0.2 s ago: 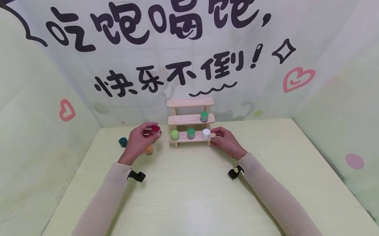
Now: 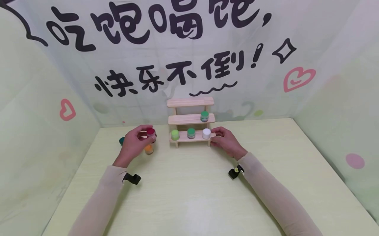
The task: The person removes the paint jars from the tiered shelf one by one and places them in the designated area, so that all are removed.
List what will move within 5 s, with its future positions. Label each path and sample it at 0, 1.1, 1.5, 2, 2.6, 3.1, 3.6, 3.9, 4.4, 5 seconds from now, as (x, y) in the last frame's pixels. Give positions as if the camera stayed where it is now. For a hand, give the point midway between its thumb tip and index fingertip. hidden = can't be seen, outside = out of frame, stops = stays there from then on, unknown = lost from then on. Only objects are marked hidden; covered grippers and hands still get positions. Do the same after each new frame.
red paint jar: (151, 133) (134, 150) stops
left hand: (154, 132) (136, 149) (136, 150) (136, 148) (140, 137) (157, 126) (177, 119) (188, 116) (204, 114) (206, 116)

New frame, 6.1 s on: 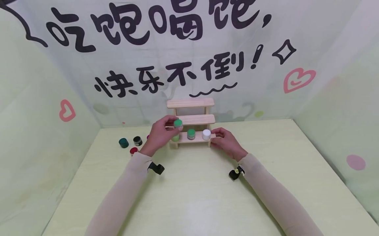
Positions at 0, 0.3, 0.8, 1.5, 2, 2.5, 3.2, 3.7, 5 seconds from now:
green paint jar: (178, 125) (168, 128) (147, 135) (125, 148) (118, 154) stops
left hand: (181, 124) (170, 127) (150, 133) (127, 146) (120, 151) (120, 151) (121, 142) (137, 136) (175, 132)

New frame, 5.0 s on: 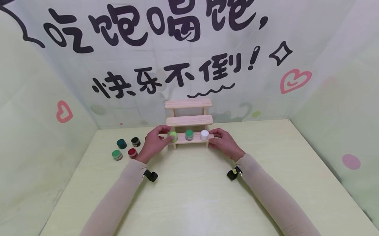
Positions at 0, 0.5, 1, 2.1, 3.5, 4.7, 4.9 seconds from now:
lime green paint jar: (173, 136) (173, 136) (169, 138) (151, 155) (143, 163) stops
left hand: (173, 133) (176, 135) (171, 137) (152, 154) (144, 162) (164, 141) (170, 139)

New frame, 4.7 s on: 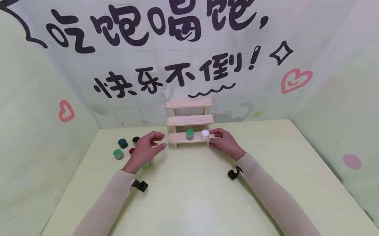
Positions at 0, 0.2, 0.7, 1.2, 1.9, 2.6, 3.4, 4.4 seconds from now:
green paint jar: (190, 134) (190, 134) (190, 134) (190, 134) (189, 135) (179, 139) (159, 145) (129, 159)
left hand: (165, 140) (171, 138) (182, 134) (190, 135) (190, 136) (181, 140) (161, 145) (131, 159)

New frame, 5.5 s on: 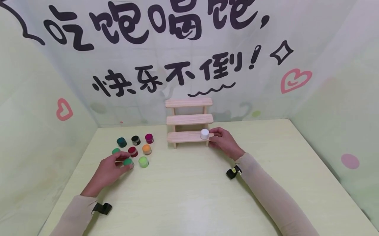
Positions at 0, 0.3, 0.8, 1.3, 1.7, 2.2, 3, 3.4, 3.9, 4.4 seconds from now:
white paint jar: (204, 134) (204, 134) (204, 134) (204, 134) (204, 134) (204, 134) (205, 134) (204, 134) (202, 135) (196, 136)
left hand: (130, 161) (131, 156) (143, 149) (161, 141) (174, 136) (188, 134) (206, 135) (206, 134) (204, 136) (199, 137)

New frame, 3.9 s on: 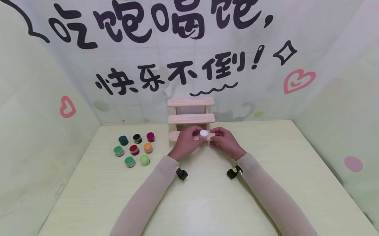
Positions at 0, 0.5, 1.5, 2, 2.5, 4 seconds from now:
white paint jar: (204, 134) (197, 136) (174, 145) (160, 149) (139, 151) (114, 162)
left hand: (205, 135) (200, 137) (177, 146) (161, 150) (140, 151) (115, 163)

